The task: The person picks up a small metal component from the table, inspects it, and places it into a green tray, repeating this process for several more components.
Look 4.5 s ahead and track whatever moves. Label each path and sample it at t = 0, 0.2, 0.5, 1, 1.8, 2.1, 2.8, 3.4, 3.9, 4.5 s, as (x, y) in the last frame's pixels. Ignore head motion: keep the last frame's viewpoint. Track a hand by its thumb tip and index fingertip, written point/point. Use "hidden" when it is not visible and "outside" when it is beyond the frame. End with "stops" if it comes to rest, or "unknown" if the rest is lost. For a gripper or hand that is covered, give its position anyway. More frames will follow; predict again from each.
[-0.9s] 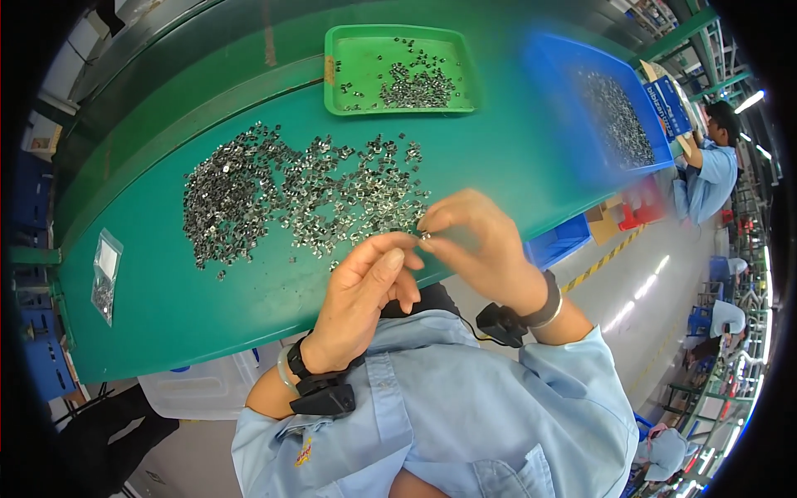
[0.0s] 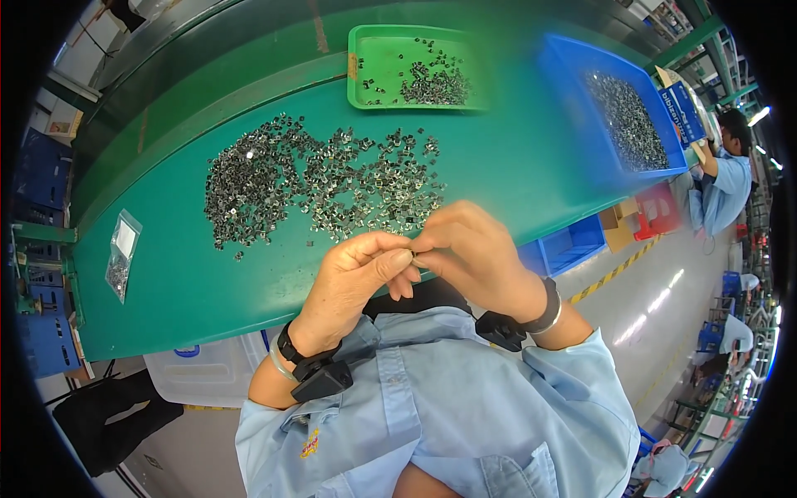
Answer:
small metal component: hidden hidden hidden hidden hidden hidden (446, 214) (446, 212) (427, 241) (417, 251)
left hand: (403, 251)/(411, 253) (402, 248)/(410, 251) (400, 250)/(411, 252) (401, 254)/(409, 256) (405, 256)/(416, 260) (402, 258)/(411, 262) (390, 243)/(408, 246) (390, 252)/(408, 251) (417, 247)/(427, 245) (403, 249)/(419, 252)
right hand: (421, 260)/(420, 246) (423, 259)/(423, 244) (425, 258)/(426, 245) (425, 262)/(424, 252) (429, 265)/(434, 255) (424, 267)/(429, 260) (464, 127)/(462, 123) (464, 222)/(465, 207) (440, 256)/(442, 239) (432, 260)/(432, 245)

